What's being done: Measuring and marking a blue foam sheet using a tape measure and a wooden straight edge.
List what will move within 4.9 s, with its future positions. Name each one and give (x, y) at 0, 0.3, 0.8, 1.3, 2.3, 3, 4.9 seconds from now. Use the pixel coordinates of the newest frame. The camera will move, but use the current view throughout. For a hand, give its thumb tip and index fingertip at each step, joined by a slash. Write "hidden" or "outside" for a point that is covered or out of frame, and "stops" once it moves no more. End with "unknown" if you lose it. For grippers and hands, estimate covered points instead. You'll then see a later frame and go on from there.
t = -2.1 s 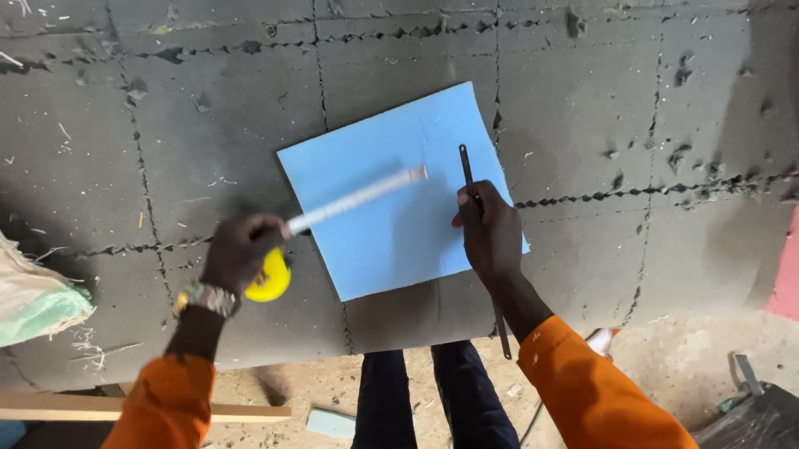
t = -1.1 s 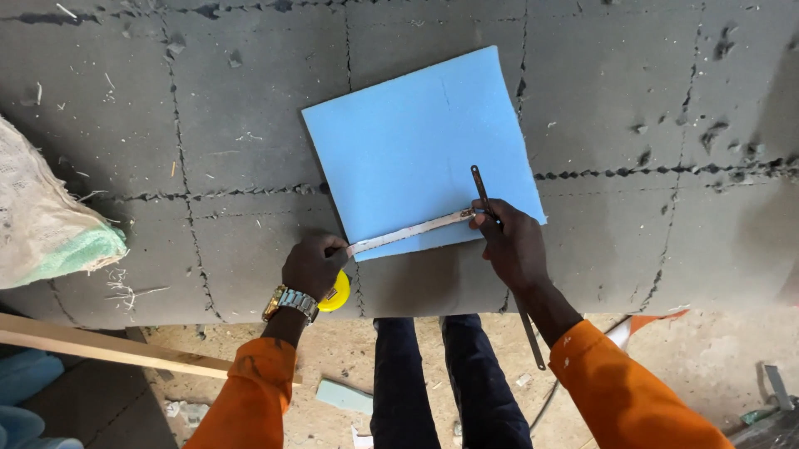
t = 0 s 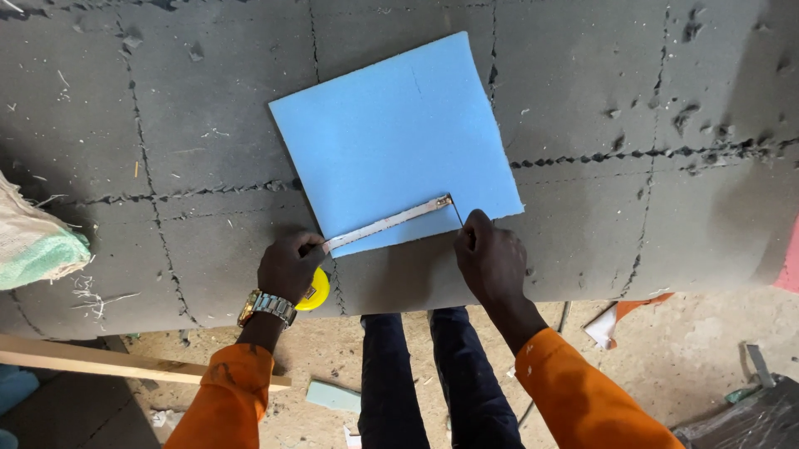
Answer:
blue foam sheet: (397, 147) (397, 147) (397, 147) (397, 147) (397, 147) (401, 154) (263, 69)
yellow tape measure: (313, 289) (314, 289) (312, 288) (312, 289) (312, 288) (255, 268) hidden
hacksaw blade: (484, 274) (491, 293) (490, 300) (490, 301) (484, 293) (547, 212) (382, 171)
left hand: (325, 248)/(322, 243) (326, 248)/(322, 242) (324, 247)/(322, 243) (324, 247)/(322, 243) (326, 248)/(321, 243) (248, 220)/(261, 234) unknown
right hand: (468, 235)/(472, 244) (477, 262)/(480, 272) (474, 276)/(480, 282) (478, 275)/(481, 284) (470, 263)/(475, 271) (516, 184)/(533, 185) (361, 114)/(368, 117)

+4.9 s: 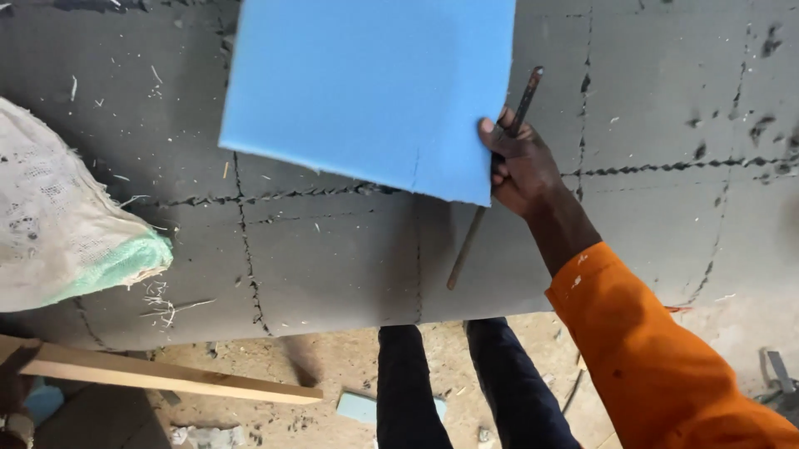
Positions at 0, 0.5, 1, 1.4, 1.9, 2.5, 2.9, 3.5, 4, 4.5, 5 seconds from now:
blue foam sheet: (368, 75) (350, 108) (396, 93) (445, 73) (431, 92) stops
hacksaw blade: (494, 177) (470, 190) (501, 182) (539, 188) (542, 168) (498, 189) (499, 192) (516, 177) (518, 153) (519, 160) (523, 167)
wooden plank: hidden (128, 373) (250, 248) (389, 216) (416, 197) (426, 195) (432, 192) stops
right hand: (479, 121)/(483, 123) (448, 146)/(452, 145) (484, 133)/(483, 128) (519, 135)/(535, 142) (512, 148)/(522, 143) (412, 174)/(460, 92) (411, 175)/(457, 94) (451, 171)/(457, 93) (487, 139)/(456, 89) (475, 156)/(459, 89) (462, 166)/(459, 91)

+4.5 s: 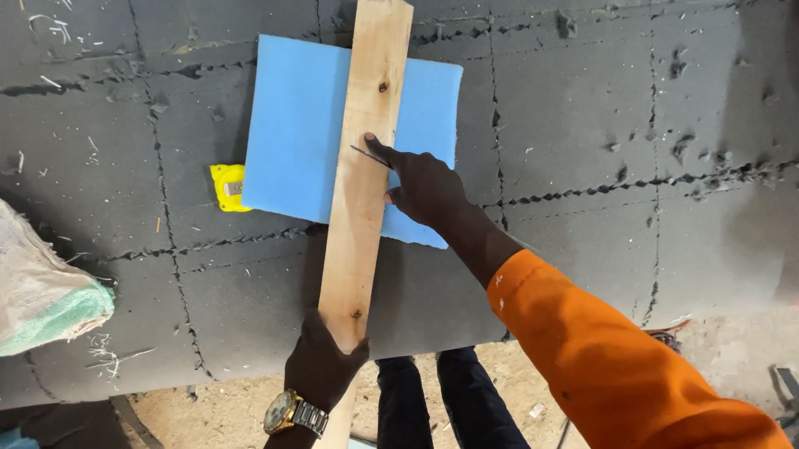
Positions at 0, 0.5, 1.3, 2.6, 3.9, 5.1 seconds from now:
hacksaw blade: (437, 197) (442, 204) (418, 212) (458, 272) (417, 166) (394, 346)
left hand: (369, 345)/(323, 319) (372, 342)/(321, 310) (352, 144)/(357, 75) (374, 159)/(371, 65) stops
right hand: (394, 196)/(371, 136) (384, 206)/(370, 138) (383, 207)/(376, 136) (450, 205)/(442, 200) (411, 109)/(408, 105) (387, 293)/(391, 299)

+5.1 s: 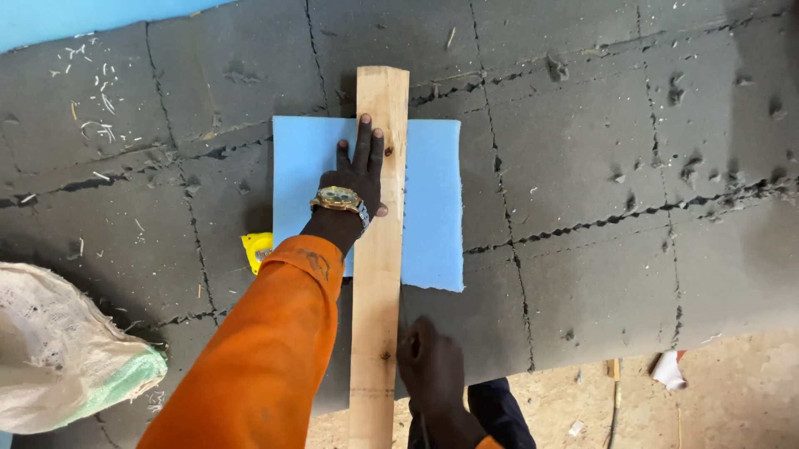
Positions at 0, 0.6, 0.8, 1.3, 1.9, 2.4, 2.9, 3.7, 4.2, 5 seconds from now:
blue foam sheet: (367, 202) (367, 202) (367, 202) (367, 202) (367, 202) (367, 202) (367, 202) (365, 204) (363, 199) (404, 226)
hacksaw blade: (421, 393) (423, 371) (423, 269) (421, 225) (423, 266) (412, 361) (411, 405) (471, 279) (455, 292) (430, 392)
wooden plank: (377, 268) (377, 270) (377, 268) (379, 267) (377, 270) (377, 273) (381, 268) (352, 253) (42, 367) (80, 364)
left hand: (386, 214)/(378, 134) (388, 216)/(377, 130) (383, 211)/(377, 133) (385, 215)/(378, 131) (384, 210)/(377, 133) (385, 214)/(376, 134) (386, 212)/(376, 130) (381, 301)/(314, 273) (111, 386)/outside (270, 313)/(214, 273)
right hand: (410, 340)/(415, 346) (418, 326)/(423, 340) (417, 226)/(420, 227) (419, 180)/(419, 179) (415, 220)/(414, 220) (408, 311)/(410, 316) (407, 345)/(412, 352) (435, 235)/(461, 213) (422, 260)/(450, 250) (420, 328)/(422, 336)

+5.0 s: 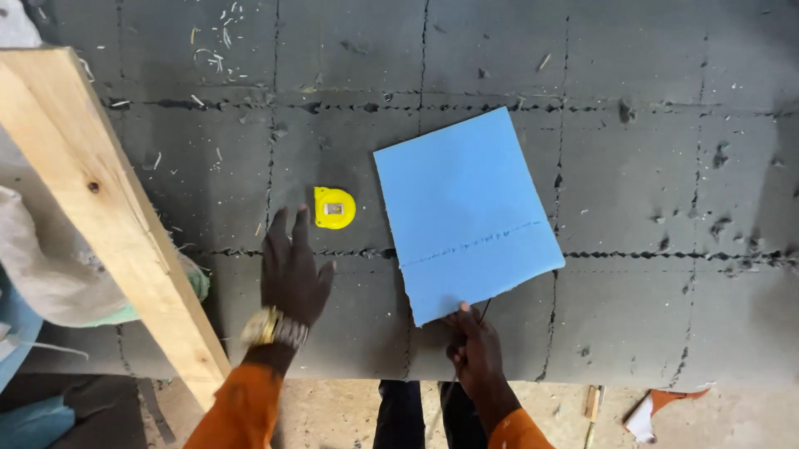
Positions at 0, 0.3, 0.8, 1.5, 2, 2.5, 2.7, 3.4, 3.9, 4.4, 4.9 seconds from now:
yellow tape measure: (333, 207) (337, 202) (446, 299) (331, 228) (351, 218) (360, 207) (358, 204) (354, 201) stops
hacksaw blade: (459, 368) (540, 367) (484, 276) (549, 156) (536, 132) (528, 143) (529, 141) (461, 240) (440, 228) (436, 226) (439, 237)
left hand: (332, 260)/(301, 207) (352, 222)/(331, 179) (445, 335)/(442, 254) (359, 199)/(360, 194) (368, 181)/(370, 177) (369, 167)/(372, 161) (373, 164)/(374, 160) stops
right hand: (461, 308)/(459, 316) (557, 324)/(530, 327) (441, 281)/(440, 271) (524, 139)/(525, 136) (510, 115)/(508, 114) (514, 112)/(511, 114) (514, 109)/(513, 115) (443, 205)/(442, 202) (426, 193)/(425, 200) (423, 191)/(420, 199) (428, 203)/(424, 209)

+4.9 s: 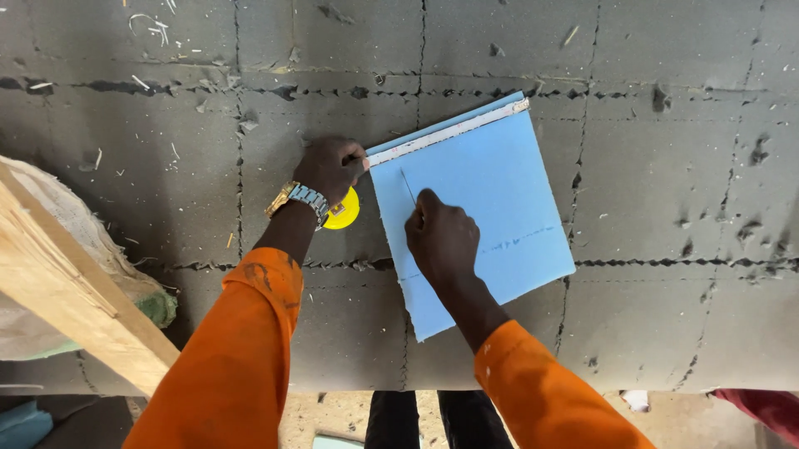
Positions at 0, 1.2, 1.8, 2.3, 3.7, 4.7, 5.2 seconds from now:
yellow tape measure: (341, 208) (337, 211) (353, 297) (370, 298) (377, 305) stops
hacksaw blade: (439, 258) (462, 285) (485, 347) (488, 354) (468, 338) stops
left hand: (361, 162)/(363, 164) (360, 167)/(361, 167) (383, 254)/(381, 254) (395, 256)/(394, 260) (398, 260)/(390, 266) stops
right hand: (426, 218)/(422, 226) (448, 249)/(449, 258) (464, 307)/(467, 314) (464, 315)/(468, 325) (452, 306)/(451, 316) stops

